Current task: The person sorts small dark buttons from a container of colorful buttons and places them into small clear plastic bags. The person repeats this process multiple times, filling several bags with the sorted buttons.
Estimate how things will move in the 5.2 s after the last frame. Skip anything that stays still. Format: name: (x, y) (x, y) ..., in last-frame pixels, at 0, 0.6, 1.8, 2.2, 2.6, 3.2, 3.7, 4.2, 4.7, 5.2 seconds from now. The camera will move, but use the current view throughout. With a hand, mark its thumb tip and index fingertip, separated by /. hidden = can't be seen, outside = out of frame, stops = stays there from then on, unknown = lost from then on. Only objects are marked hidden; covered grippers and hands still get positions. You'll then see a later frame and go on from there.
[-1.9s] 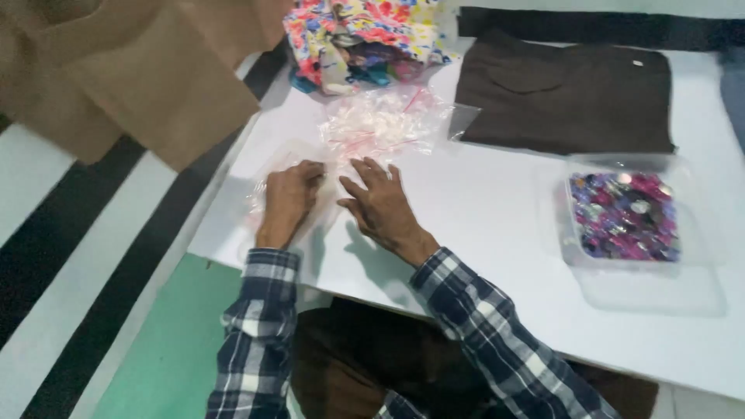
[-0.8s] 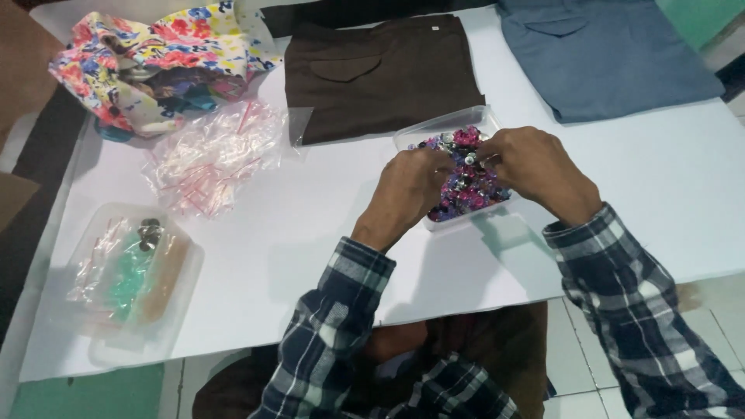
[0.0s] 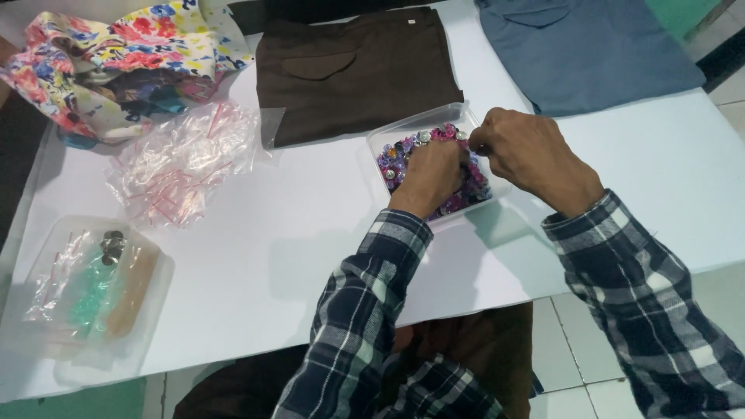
small dark button: hidden (468, 145) (320, 221) stops
left hand: (455, 167)/(460, 168) (454, 155)/(460, 143) (304, 229)/(310, 217) (314, 200)/(307, 191) (424, 164)/(436, 159) (428, 170)/(431, 171) (434, 181)/(440, 179) (436, 168)/(439, 171) (442, 162)/(446, 158) (446, 165)/(447, 151)
right hand: (490, 147)/(479, 146) (477, 147)/(466, 136) (323, 221)/(319, 217) (437, 167)/(429, 160) (458, 171)/(444, 167) (471, 158)/(460, 150) (463, 162)/(454, 147) (463, 154)/(459, 141) (465, 158)/(459, 144) (458, 160)/(448, 146)

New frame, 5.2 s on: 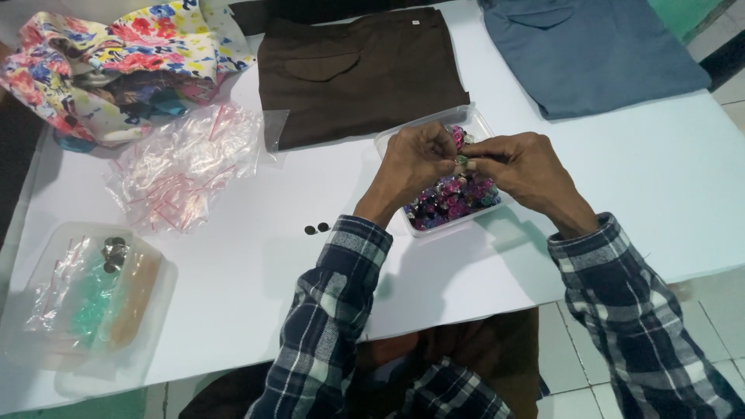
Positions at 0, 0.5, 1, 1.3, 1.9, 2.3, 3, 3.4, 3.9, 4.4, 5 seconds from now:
small dark button: hidden hidden hidden hidden hidden hidden (434, 149) (387, 158) (311, 242) stops
small dark button: hidden hidden hidden hidden hidden hidden (442, 151) (395, 157) (319, 242) (325, 239) (325, 239)
left hand: (458, 170)/(460, 155) (436, 170)/(450, 166) (433, 179)/(435, 176) (427, 173)/(439, 167) (421, 176)/(432, 165) (425, 168)/(440, 157) (438, 154)/(446, 139) (384, 166)/(393, 152) (306, 247)/(310, 239) (310, 251)/(303, 232) (334, 215)/(323, 198)
right hand: (471, 165)/(461, 150) (473, 159)/(465, 148) (475, 188)/(471, 188) (458, 183)/(462, 181) (457, 179)/(448, 170) (446, 166)/(439, 159) (451, 158)/(442, 147) (405, 164)/(399, 149) (330, 239)/(322, 231) (349, 235)/(344, 224) (452, 181)/(441, 183)

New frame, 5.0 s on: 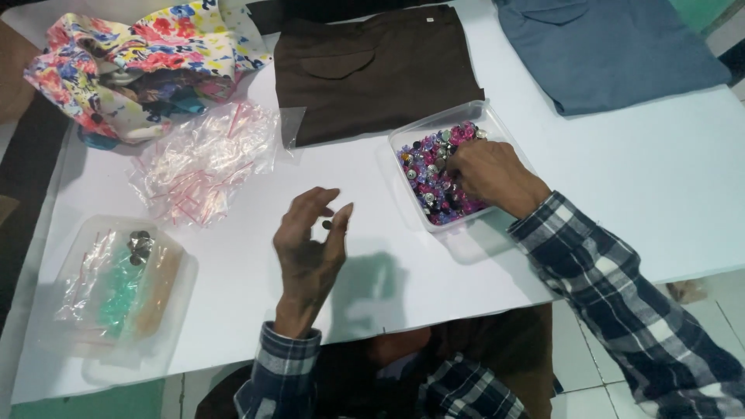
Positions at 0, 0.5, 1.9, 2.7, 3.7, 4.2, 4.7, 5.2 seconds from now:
small dark button: hidden hidden (461, 144) (326, 230) stops
small dark button: hidden hidden (469, 145) (356, 234) (341, 230) (335, 228) stops
left hand: (349, 208)/(338, 191) (431, 162)/(437, 166) (458, 151)/(462, 141) (331, 227)/(325, 222) (335, 228)/(324, 216) (447, 180)/(455, 177) (451, 181)/(459, 179) (434, 172)/(438, 171)
right hand: (463, 176)/(453, 179) (473, 171)/(459, 164) (473, 148)/(470, 136) (364, 234)/(353, 228) (388, 230)/(380, 216) (485, 179)/(480, 175) (478, 154)/(469, 142) (480, 162)/(471, 152)

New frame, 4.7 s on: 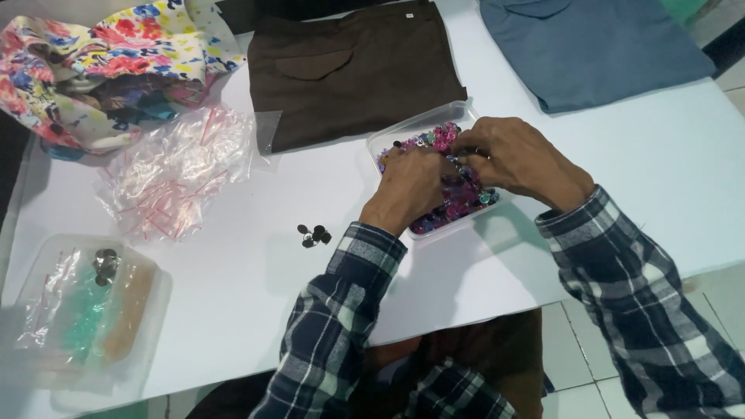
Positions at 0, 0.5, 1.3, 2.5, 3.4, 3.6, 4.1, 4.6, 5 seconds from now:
left hand: (435, 186)/(444, 183) (418, 177)/(422, 174) (415, 175)/(425, 172) (436, 156)/(446, 143) (438, 152)/(447, 118) (420, 174)/(435, 166) (416, 181)/(423, 179) (436, 172)/(449, 158) (412, 166)/(425, 158)
right hand: (461, 158)/(452, 145) (464, 166)/(455, 155) (460, 187)/(459, 179) (450, 153)/(442, 154) (455, 147)/(452, 148) (451, 182)/(439, 178) (446, 184)/(442, 182) (444, 169)/(437, 166) (461, 172)/(452, 168)

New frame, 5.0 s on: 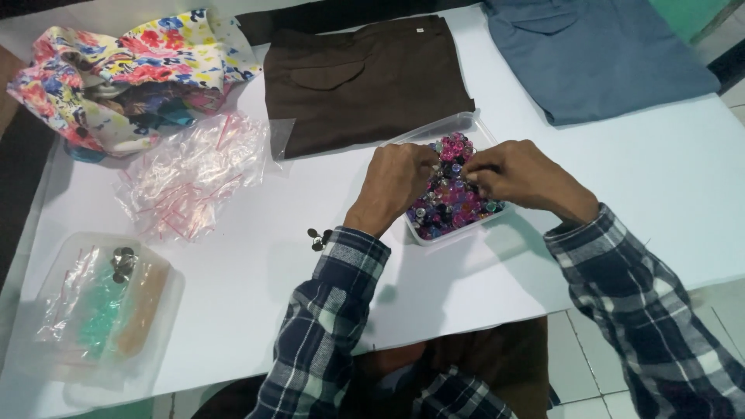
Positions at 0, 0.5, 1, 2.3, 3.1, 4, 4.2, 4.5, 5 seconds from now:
small dark button: hidden hidden hidden hidden hidden hidden (447, 164) (443, 185) (330, 262)
small dark button: hidden hidden hidden hidden hidden hidden (455, 161) (450, 180) (345, 254)
left hand: (425, 170)/(438, 163) (413, 181)/(433, 167) (413, 182)/(433, 162) (413, 188)/(432, 166) (411, 185)/(429, 161) (449, 168)/(456, 152) (449, 163)/(451, 153) (439, 190)/(442, 176) (324, 266)/(324, 262)
right hand: (474, 177)/(464, 173) (476, 183)/(469, 185) (476, 173)/(471, 174) (470, 180)/(467, 175) (475, 166)/(467, 166) (452, 166)/(443, 165) (448, 167)/(444, 164) (450, 183)/(439, 167) (345, 258)/(336, 250)

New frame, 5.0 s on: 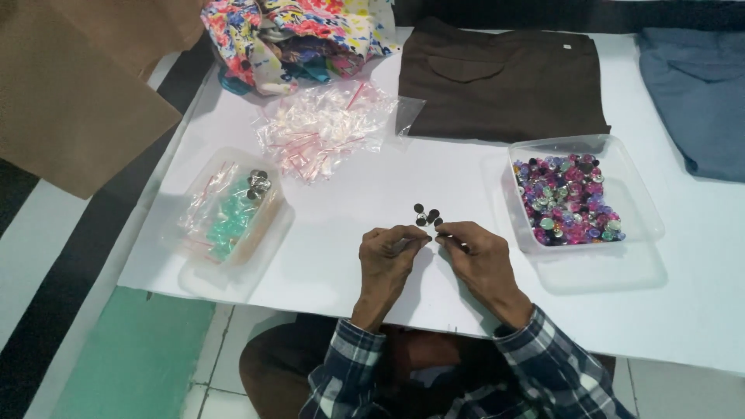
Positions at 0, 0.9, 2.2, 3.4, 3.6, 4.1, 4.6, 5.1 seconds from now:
small dark button: (427, 239) (417, 233) hidden (412, 245) (412, 245) (412, 245) (412, 245) hidden
small dark button: (439, 236) (431, 231) hidden (420, 243) (420, 243) (420, 243) (420, 243) hidden
small clear zip bag: hidden hidden hidden (412, 165) (436, 182) (432, 186) (435, 183) (419, 196)
left hand: (422, 240)/(425, 236) (419, 240)/(419, 229) (311, 180)/(310, 155) (394, 181)/(358, 168) (429, 190)/(401, 168) (426, 198)/(428, 183) (424, 201)/(431, 194) (412, 204)/(421, 193)
right hand: (441, 239)/(436, 229) (439, 236)/(439, 223) (310, 146)/(313, 155) (431, 169)/(433, 165) (435, 183)/(438, 180) (449, 181)/(434, 173) (424, 195)/(426, 186) (428, 201)/(419, 197)

